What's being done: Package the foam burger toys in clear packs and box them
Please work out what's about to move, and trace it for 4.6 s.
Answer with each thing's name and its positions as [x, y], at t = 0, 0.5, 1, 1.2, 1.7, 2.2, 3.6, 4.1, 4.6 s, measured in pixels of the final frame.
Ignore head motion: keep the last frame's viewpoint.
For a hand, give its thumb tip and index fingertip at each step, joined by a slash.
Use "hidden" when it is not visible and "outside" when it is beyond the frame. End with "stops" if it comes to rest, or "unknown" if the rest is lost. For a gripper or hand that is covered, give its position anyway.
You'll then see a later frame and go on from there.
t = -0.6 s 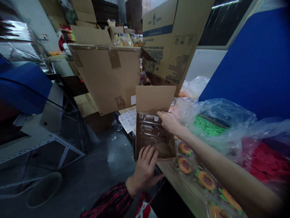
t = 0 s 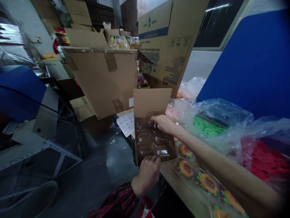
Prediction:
foam burger in clear pack: hidden [174, 124] [174, 124] [174, 124] [174, 124] [174, 124] [144, 123] [155, 125] [155, 125]
left hand: [157, 165]/[159, 165] [152, 170]/[158, 168] [152, 170]/[158, 168] [160, 172]/[159, 166] [154, 171]/[157, 166] [157, 168]/[153, 166] [151, 171]/[156, 169] [146, 172]/[153, 171] [147, 174]/[154, 171]
right hand: [158, 123]/[152, 123] [154, 130]/[148, 127] [137, 139]/[138, 134] [138, 140]/[139, 135] [146, 141]/[148, 131] [148, 143]/[149, 133] [141, 125]/[149, 122] [175, 124]/[172, 121] unknown

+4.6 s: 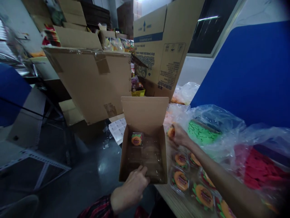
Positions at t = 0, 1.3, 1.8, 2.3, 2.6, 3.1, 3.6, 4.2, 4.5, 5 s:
small cardboard display box with lid: [144, 147] [154, 144] [155, 140] [155, 137] [154, 138] [156, 138] [157, 137] [156, 135] [156, 136] [156, 139]
foam burger in clear pack: hidden hidden [148, 134] [145, 144] stops
foam burger in clear pack: [181, 160] [181, 160] [181, 160] [181, 160] [178, 157] [159, 142] [158, 149] stops
foam burger in clear pack: [180, 180] [180, 180] [180, 180] [180, 180] [180, 180] [180, 180] [180, 180] [180, 180] [179, 177] [142, 149]
left hand: [140, 190]/[148, 186] [152, 182]/[154, 182] [146, 173]/[150, 172] [147, 171]/[149, 172] [148, 172]/[149, 172] [148, 173]/[143, 169] [138, 166]/[134, 165] [134, 162]/[130, 164] stops

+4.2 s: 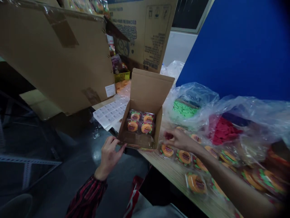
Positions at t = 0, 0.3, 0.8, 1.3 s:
foam burger in clear pack: [167, 150] [165, 147] [131, 130] [130, 137]
right hand: [162, 142]/[162, 140] [166, 151]/[163, 143] [132, 138]/[129, 123] [178, 154]/[173, 142]

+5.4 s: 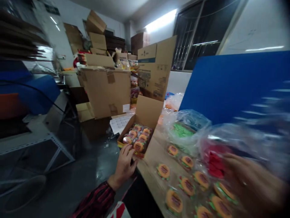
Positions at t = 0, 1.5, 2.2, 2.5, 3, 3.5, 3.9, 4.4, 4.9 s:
small cardboard display box with lid: [140, 131] [139, 124] stops
left hand: [137, 157]/[137, 150] [134, 149]/[136, 133] [136, 149]/[139, 135] [138, 144]/[140, 132] [134, 144]/[136, 131] [137, 145]/[138, 133] [135, 149]/[139, 133] [137, 151]/[141, 133] [138, 151]/[141, 134]

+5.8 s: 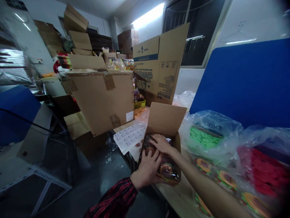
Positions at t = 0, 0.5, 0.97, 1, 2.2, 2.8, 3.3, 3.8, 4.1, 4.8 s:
small cardboard display box with lid: [162, 145] [162, 145] [162, 145] [162, 145] [164, 144] [163, 142] [162, 142] [163, 144] [162, 143] [161, 139]
foam burger in clear pack: [204, 165] [204, 165] [204, 165] [204, 165] [204, 165] [204, 165] [204, 165] [200, 170] [201, 152] [154, 135]
left hand: [170, 185]/[163, 156] [166, 182]/[163, 155] [167, 183]/[164, 156] [167, 183]/[164, 156] [168, 175]/[169, 155] [169, 171]/[170, 154] [172, 177]/[171, 157] [174, 182]/[170, 156] [175, 183]/[170, 155] [173, 180]/[169, 155]
right hand: [150, 140]/[149, 136] [152, 141]/[151, 140] [172, 180]/[167, 159] [171, 179]/[167, 159] [181, 182]/[178, 180] [178, 178]/[179, 181] [185, 184]/[180, 174] [199, 174]/[200, 168] [196, 153]/[199, 143] [168, 143]/[167, 135]

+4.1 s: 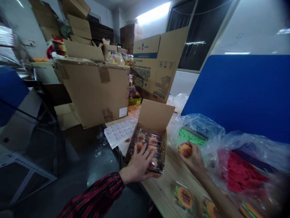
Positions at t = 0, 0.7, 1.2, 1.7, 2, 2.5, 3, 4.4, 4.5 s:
foam burger in clear pack: [185, 150] [144, 131] stops
foam burger in clear pack: [184, 197] [184, 197] [181, 180] [158, 136] stops
foam burger in clear pack: [205, 178] [205, 178] [205, 178] [205, 178] [201, 177] [193, 175] [159, 137] [156, 145] [156, 145]
foam burger in clear pack: outside outside outside outside outside outside outside [168, 157] [154, 141]
left hand: [156, 177]/[155, 151] [155, 174]/[155, 151] [155, 175]/[155, 152] [156, 175]/[155, 152] [153, 170]/[155, 152] [154, 173]/[155, 151] stops
right hand: [179, 151]/[184, 142] [155, 140]/[155, 132] [181, 185]/[176, 170] [153, 140]/[153, 129] [180, 163]/[180, 154] [190, 182]/[194, 174] [167, 141]/[159, 133] [168, 166]/[164, 147] [152, 148]/[152, 132]

